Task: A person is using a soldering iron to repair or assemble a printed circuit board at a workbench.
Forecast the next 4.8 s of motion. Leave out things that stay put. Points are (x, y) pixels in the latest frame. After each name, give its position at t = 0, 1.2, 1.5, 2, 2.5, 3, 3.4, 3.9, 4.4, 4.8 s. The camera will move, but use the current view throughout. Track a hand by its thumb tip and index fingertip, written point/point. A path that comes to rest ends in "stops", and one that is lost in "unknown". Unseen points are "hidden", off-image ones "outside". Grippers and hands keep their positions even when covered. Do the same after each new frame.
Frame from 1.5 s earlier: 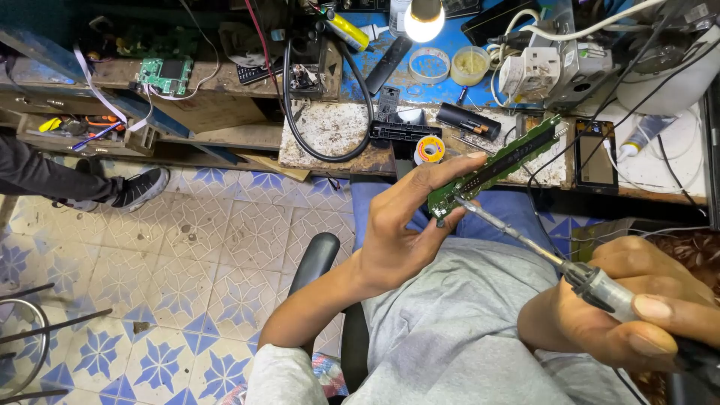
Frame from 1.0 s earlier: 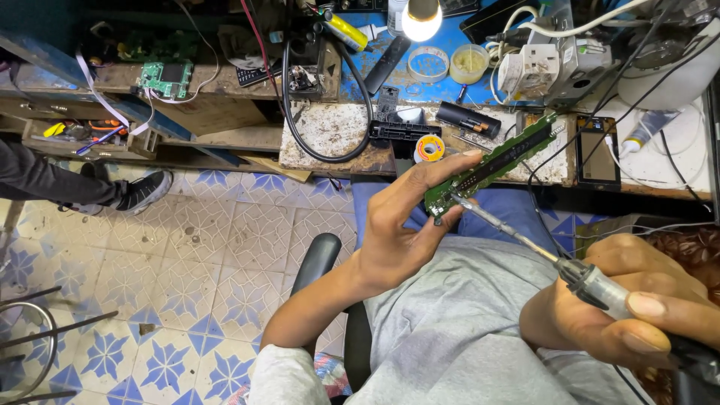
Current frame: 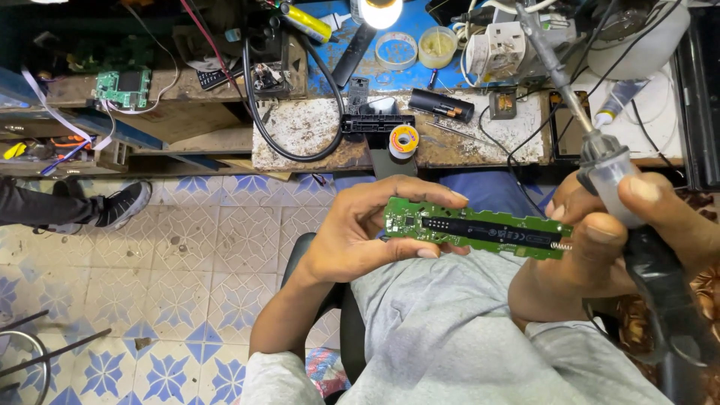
long green circuit board: (475, 230) (417, 235) (404, 214) (389, 158) (390, 168) (394, 165) (396, 162) (400, 164) stops
soldering iron: (604, 158) (519, 249) (463, 235) (432, 147) (603, 177) (597, 213) (577, 212) (566, 215) (560, 209) (559, 210)
left hand: (440, 252)/(452, 204) (459, 234)/(461, 220) (433, 218)/(459, 205) (415, 211)/(427, 137) (397, 178)/(439, 216) (393, 176)/(426, 169) (404, 173)/(416, 130) (409, 178)/(422, 133) stops
right hand: (598, 224)/(648, 174) (496, 286)/(520, 300) (441, 262)/(462, 274) (420, 179)/(427, 176) (628, 222)/(588, 190) (631, 227)/(582, 230) (613, 227)/(564, 219) (614, 230)/(560, 221) (607, 220)/(565, 217) (616, 222)/(575, 214)

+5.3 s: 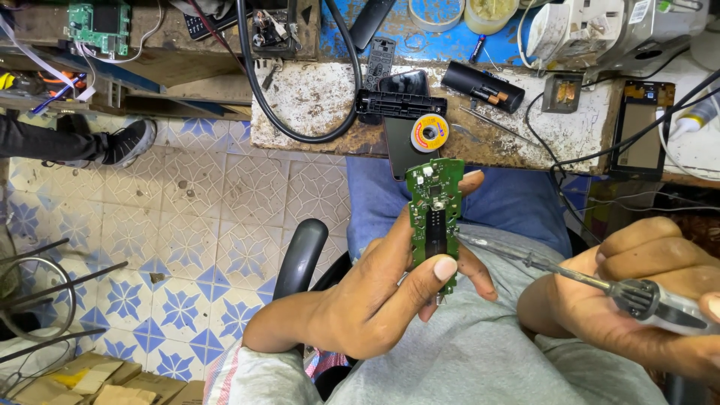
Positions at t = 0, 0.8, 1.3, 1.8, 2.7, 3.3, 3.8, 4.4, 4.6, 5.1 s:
long green circuit board: (435, 228) (331, 188) (336, 190) (339, 192) (366, 197) (395, 214) (402, 219) (427, 228) (431, 229) (433, 227)
soldering iron: (633, 297) (656, 179) (516, 106) (501, 108) (709, 183) outside outside (663, 308) (654, 303) (642, 295)
left hand: (448, 261)/(470, 176) (364, 218)/(373, 148) (368, 221)/(376, 151) (372, 223)/(381, 155) (391, 223)/(411, 182) (416, 249)/(436, 225) (426, 255)/(444, 235) (441, 267)/(457, 268) (441, 267)/(453, 274) (443, 268)/(464, 257)
right hand: outside/(651, 305) outside/(674, 209) (516, 83)/(517, 89) (502, 86)/(503, 95) outside (644, 120)/outside outside/(692, 253) outside/(648, 307) outside/(645, 307) outside/(653, 307)

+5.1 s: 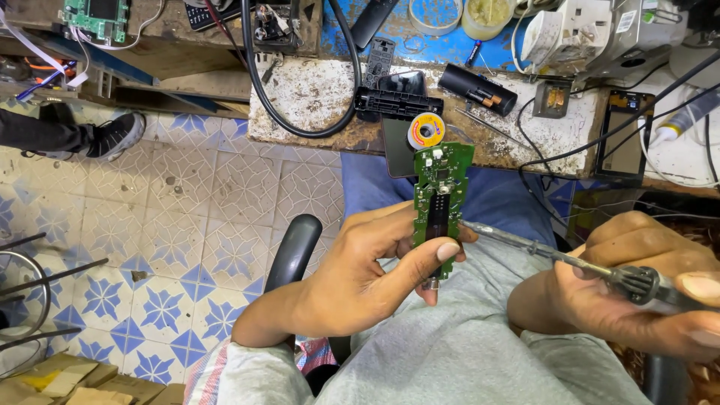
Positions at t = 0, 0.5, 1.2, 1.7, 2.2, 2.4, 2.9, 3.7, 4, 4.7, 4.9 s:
long green circuit board: (439, 211) (441, 212) (442, 212) (443, 211) (445, 211) (446, 212) (447, 213) (444, 211) (408, 186) (401, 184) (400, 186)
soldering iron: (633, 281) (628, 281) (627, 285) (622, 297) (627, 300) (624, 301) (623, 302) (637, 302) (624, 160) (504, 117) (501, 117)
left hand: (449, 250)/(467, 242) (451, 248)/(463, 246) (450, 249)/(465, 248) (455, 249)/(456, 256) (457, 249)/(459, 258) (457, 250)/(449, 264) (458, 249)/(444, 265) (454, 246)/(472, 240) (428, 222)/(444, 215) (422, 223)/(437, 213) (422, 224)/(437, 214)
right hand: (712, 339)/(642, 294) (711, 334)/(671, 271) (704, 339)/(666, 283) (692, 355)/(644, 304) (701, 360)/(645, 306) (700, 364)/(630, 309) (705, 367)/(637, 310) (718, 366)/(656, 314) (668, 151)/(657, 159) (494, 103)/(497, 113) (491, 103)/(496, 111)

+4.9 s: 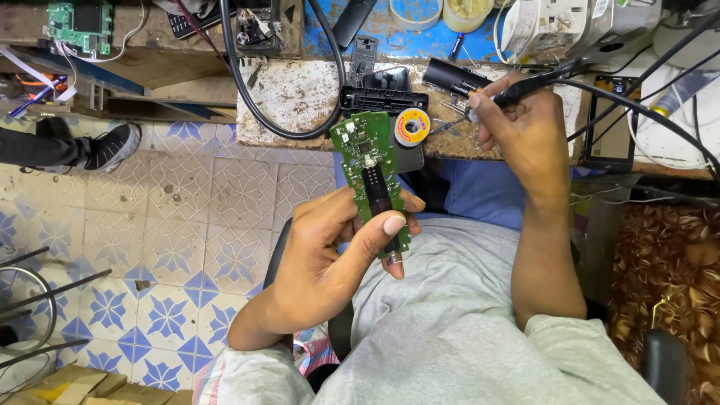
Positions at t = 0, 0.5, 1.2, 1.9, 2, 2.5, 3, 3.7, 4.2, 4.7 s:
long green circuit board: (375, 183) (374, 184) (379, 179) (397, 187) (397, 188) (397, 192) (399, 194) stops
soldering iron: (481, 109) (483, 106) (629, 115) (638, 273) (616, 282) (590, 252) (591, 258) (579, 260) stops
left hand: (397, 221)/(414, 210) (398, 222)/(413, 209) (394, 218)/(404, 224) (407, 223)/(430, 225) (407, 227)/(396, 253) (406, 229)/(433, 222) (407, 232)/(434, 224) (410, 233)/(435, 229) stops
right hand: (471, 95)/(477, 103) (474, 94)/(481, 104) (700, 222)/(649, 214) outside/(689, 261) (718, 345)/(668, 282) (682, 294)/(632, 255) (679, 302)/(642, 260) (664, 303)/(641, 261) (667, 306)/(639, 262) (661, 312)/(632, 265)

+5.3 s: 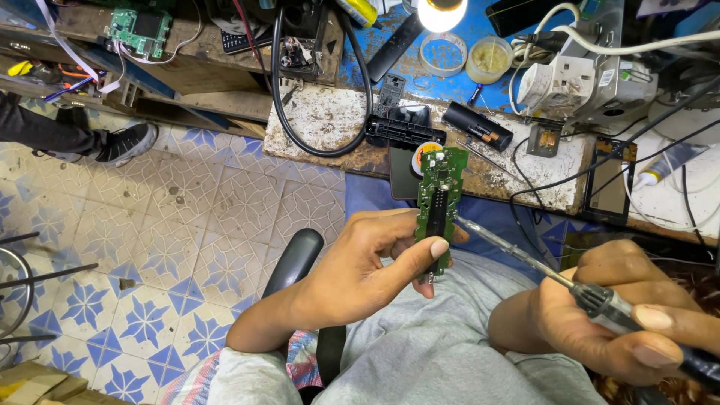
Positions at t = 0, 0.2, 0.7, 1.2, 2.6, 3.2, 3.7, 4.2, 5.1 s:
soldering iron: (591, 297) (591, 300) (586, 303) (579, 312) (574, 314) (575, 314) (678, 180) (637, 44) (597, 315)
left hand: (443, 246)/(462, 245) (443, 246)/(462, 247) (445, 247)/(461, 249) (444, 246)/(441, 265) (445, 247)/(449, 261) (447, 246)/(438, 267) (453, 248)/(468, 246) (453, 248)/(469, 247) (419, 231)/(416, 256)
right hand: (669, 352)/(641, 309) (664, 355)/(639, 315) (657, 357)/(637, 317) (642, 376)/(602, 330) (636, 382)/(609, 331) (635, 384)/(615, 327) (662, 221)/(687, 209) (581, 107)/(628, 63) (629, 359)/(622, 343)

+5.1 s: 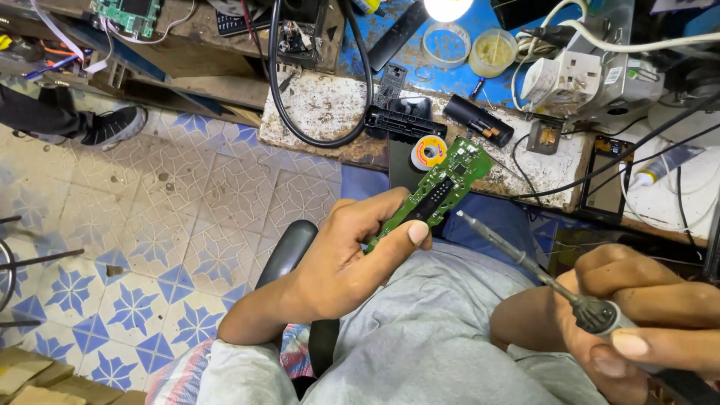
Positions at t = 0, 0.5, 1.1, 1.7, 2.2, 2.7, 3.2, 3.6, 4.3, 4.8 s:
soldering iron: (593, 313) (587, 320) (577, 318) stops
left hand: (420, 225)/(415, 250) (421, 227)/(401, 251) (421, 225)/(384, 247) (425, 226)/(387, 247) (427, 226)/(390, 247) (429, 230)/(392, 248) (432, 229)/(391, 248) (432, 228)/(392, 247) (431, 232)/(394, 249) (432, 234)/(398, 250)
right hand: (623, 356)/(616, 340) (611, 358)/(604, 350) (585, 346)/(597, 334) (588, 343)/(603, 335) (583, 347)/(598, 320) (590, 352)/(601, 323) (599, 357)/(594, 336) (597, 342)/(607, 326) (592, 341)/(614, 340) (589, 343)/(599, 336)

